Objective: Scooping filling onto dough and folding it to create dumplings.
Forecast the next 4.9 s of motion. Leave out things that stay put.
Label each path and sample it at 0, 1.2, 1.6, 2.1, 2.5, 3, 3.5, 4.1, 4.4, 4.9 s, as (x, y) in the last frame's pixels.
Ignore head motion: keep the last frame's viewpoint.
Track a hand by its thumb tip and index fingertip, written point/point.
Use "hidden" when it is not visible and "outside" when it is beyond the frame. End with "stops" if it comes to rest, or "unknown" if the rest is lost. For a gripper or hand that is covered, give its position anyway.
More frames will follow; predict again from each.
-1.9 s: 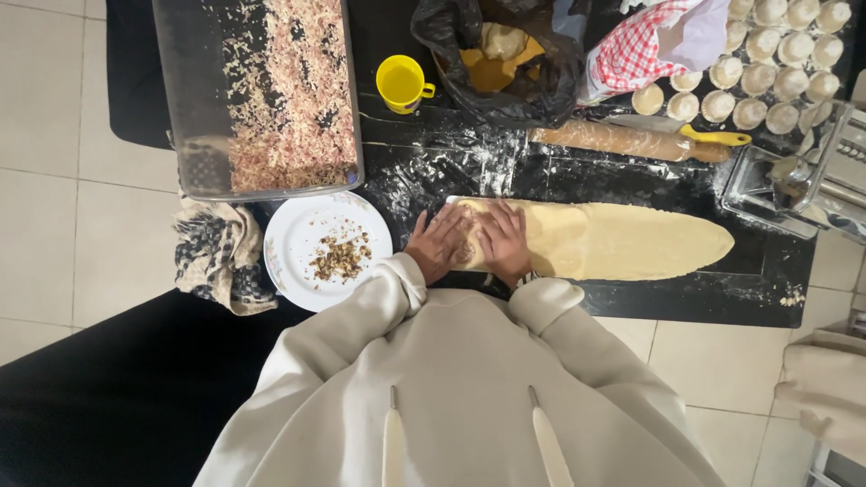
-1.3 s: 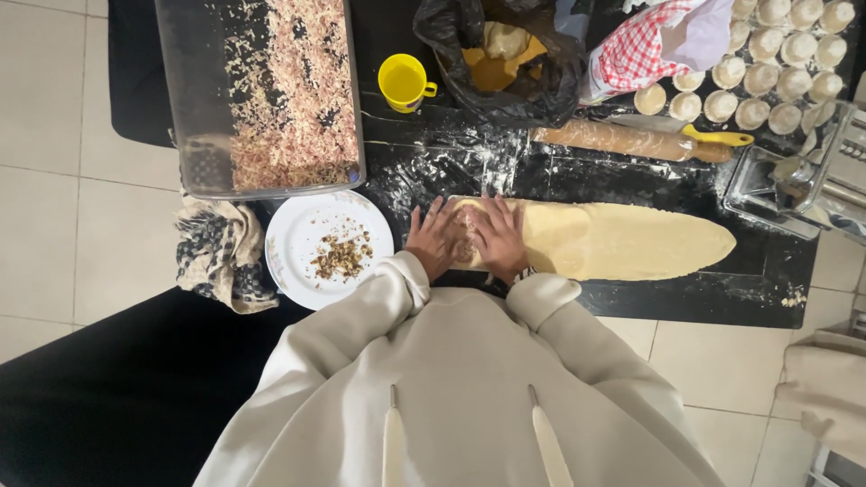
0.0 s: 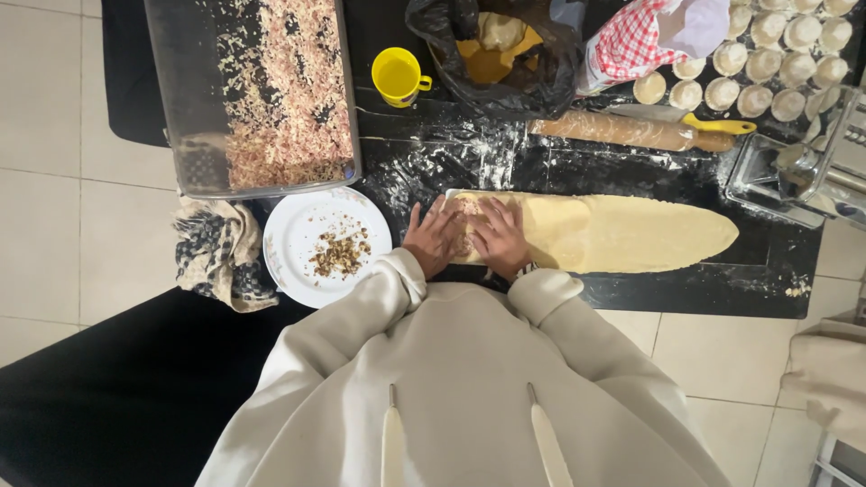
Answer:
left hand: (458, 247)/(461, 214) (455, 244)/(459, 211) (448, 244)/(446, 202) (461, 252)/(471, 210) (450, 241)/(432, 189) (449, 239)/(431, 189) (461, 248)/(467, 203) stops
right hand: (472, 234)/(470, 217) (477, 221)/(471, 211) (488, 228)/(485, 205) (477, 237)/(478, 213) (476, 233)/(470, 214) (466, 239)/(469, 227) (486, 225)/(484, 198) (481, 223)/(477, 194) (494, 220)/(488, 196) (479, 226)/(475, 201)

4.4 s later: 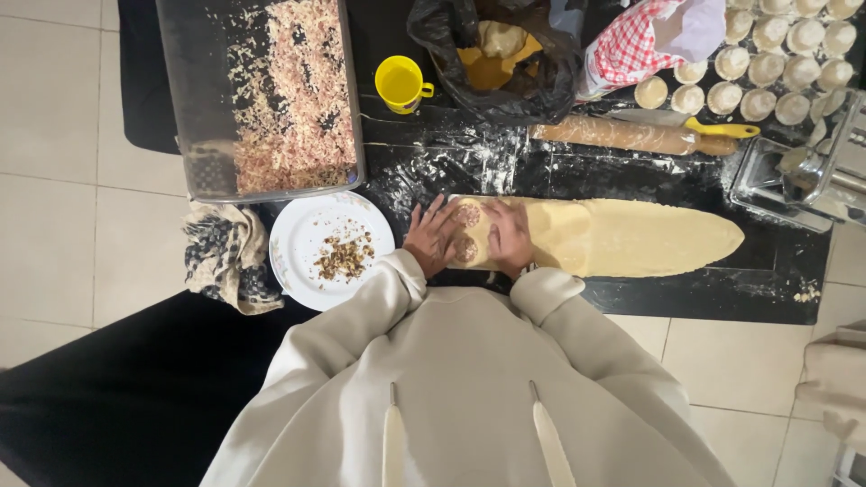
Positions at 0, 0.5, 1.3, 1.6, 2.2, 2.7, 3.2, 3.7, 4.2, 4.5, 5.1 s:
right hand: (492, 225)/(487, 201) (478, 232)/(474, 206) (487, 229)/(480, 209) (487, 229)/(479, 211) (486, 233)/(474, 213) (476, 236)/(473, 212) (474, 239)/(474, 209) (487, 228)/(486, 200) (478, 227)/(473, 201) (476, 223)/(471, 197) (489, 229)/(479, 207)

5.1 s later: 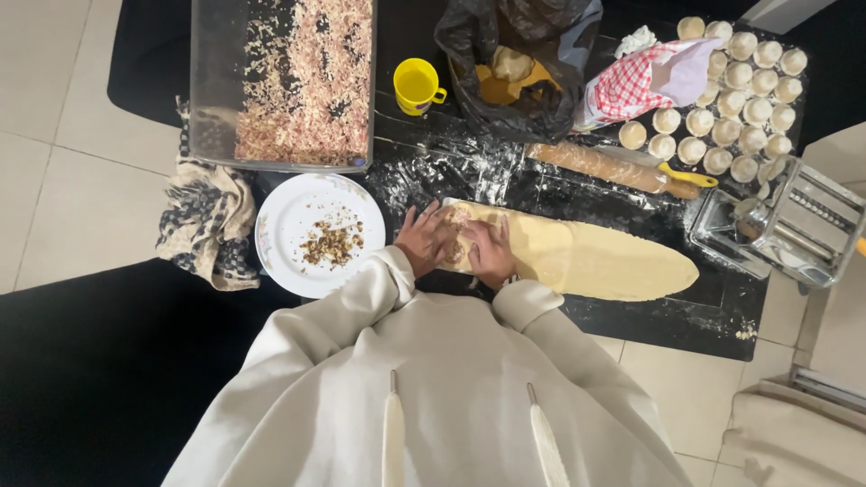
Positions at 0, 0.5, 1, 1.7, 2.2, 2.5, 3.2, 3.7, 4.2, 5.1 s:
left hand: (444, 249)/(455, 228) (448, 248)/(461, 224) (447, 249)/(459, 228) (451, 245)/(459, 223) (455, 249)/(466, 218) (456, 251)/(464, 220) (452, 247)/(454, 222) (381, 201)/(378, 194) (258, 183)/(271, 181) (211, 187)/(235, 166)
right hand: (475, 243)/(469, 222) (476, 240)/(476, 220) (469, 242)/(466, 217) (479, 240)/(474, 221) (478, 243)/(469, 221) (477, 242)/(473, 222) (476, 238)/(478, 225) (419, 229)/(421, 206) (391, 224)/(386, 213) (369, 164)/(373, 164)

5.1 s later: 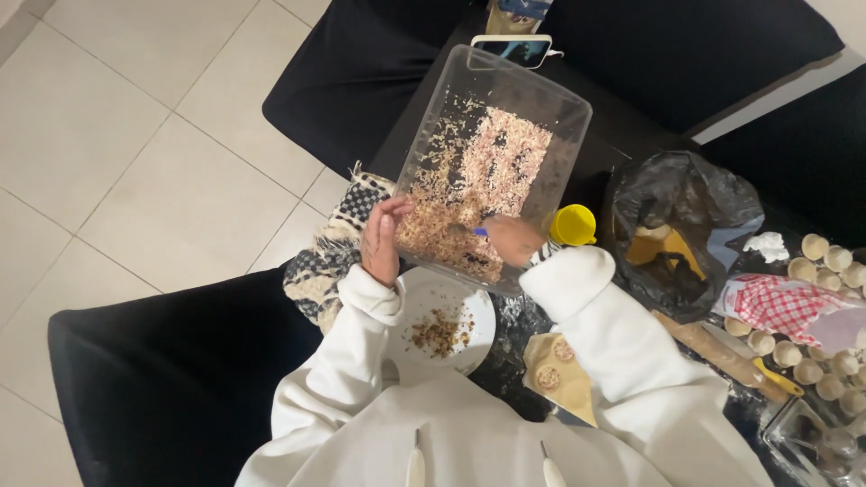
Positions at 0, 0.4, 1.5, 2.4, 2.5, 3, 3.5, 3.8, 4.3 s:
small blue-handled spoon: (480, 231) (440, 242) (464, 245) (481, 244) (485, 245) (487, 247) (496, 245) (504, 239) (506, 238)
left hand: (386, 214)/(404, 200) (395, 213)/(412, 204) (457, 219)/(450, 203) (469, 217)/(469, 210) (475, 221)/(475, 213) (468, 222)/(479, 210) (484, 223)/(477, 202) (483, 242)/(483, 212) (476, 244)/(465, 217)
right hand: (493, 233)/(492, 233) (453, 243)/(452, 243) (470, 242)/(469, 246) (508, 244)/(493, 240) (515, 244)/(499, 240) (521, 244)/(506, 244) (532, 240)/(516, 241) (546, 239)/(529, 239) (551, 239)/(535, 239)

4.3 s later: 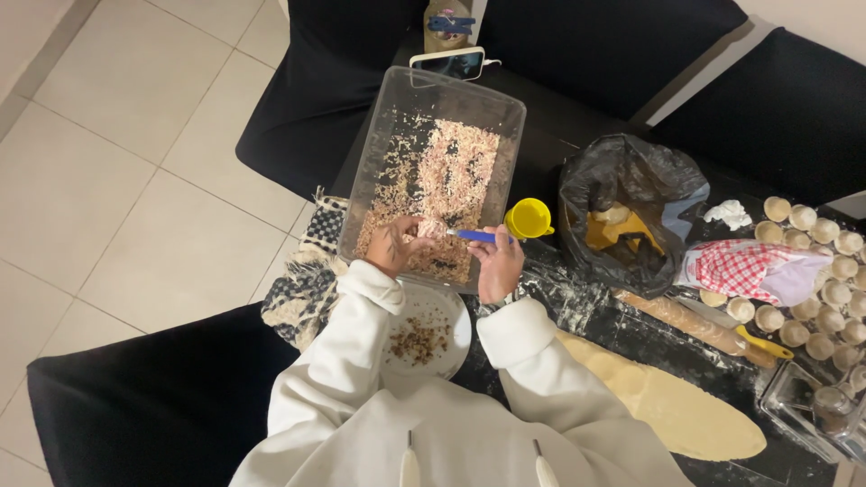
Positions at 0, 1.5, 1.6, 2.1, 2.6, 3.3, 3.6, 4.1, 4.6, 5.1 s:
small blue-handled spoon: (463, 234) (470, 231) (470, 230) (470, 229) (469, 234) (457, 245) (472, 245) (574, 305) (550, 336) (542, 336)
left hand: (434, 244)/(421, 221) (389, 221)/(393, 203) (398, 215)/(391, 214) (399, 219)/(390, 222) (405, 221)/(402, 217) (441, 218)/(438, 203) (439, 220)/(431, 197) (478, 244)/(481, 224) (524, 307)/(536, 288) (540, 322)/(538, 288)
right hand: (505, 228)/(490, 231) (510, 228)/(495, 229) (509, 229)/(496, 229) (511, 228)/(497, 228) (507, 231)/(493, 232) (492, 239)/(477, 241) (511, 245)/(497, 245) (616, 323)/(602, 317) (584, 351)/(570, 345) (571, 348)/(556, 342)

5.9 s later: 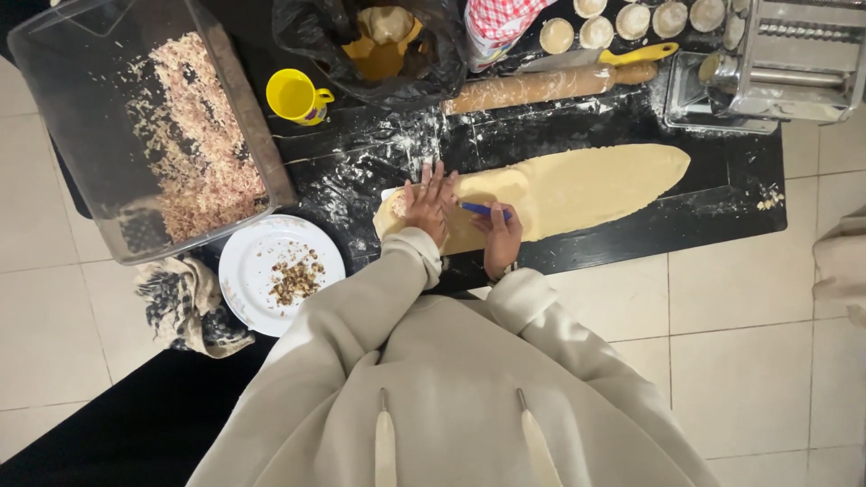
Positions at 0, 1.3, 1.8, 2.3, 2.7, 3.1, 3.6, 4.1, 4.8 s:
small blue-handled spoon: (472, 207) (467, 206) (480, 199) (447, 178) (246, 196) (269, 214) hidden hidden hidden
left hand: (448, 200)/(453, 171) (442, 201)/(450, 171) (440, 194)/(415, 158) (321, 175)/(322, 167) (204, 185)/(192, 174) (203, 200)/(198, 196) (215, 208)/(208, 199) (388, 206)/(390, 184) (429, 217)/(428, 182)
right hand: (498, 204)/(489, 204) (468, 210)/(475, 201) (491, 202)/(496, 196) (469, 179)/(470, 172) (255, 201)/(255, 187) (267, 219)/(267, 206) (292, 225)/(286, 209) (481, 197)/(481, 178) (436, 219)/(440, 182)

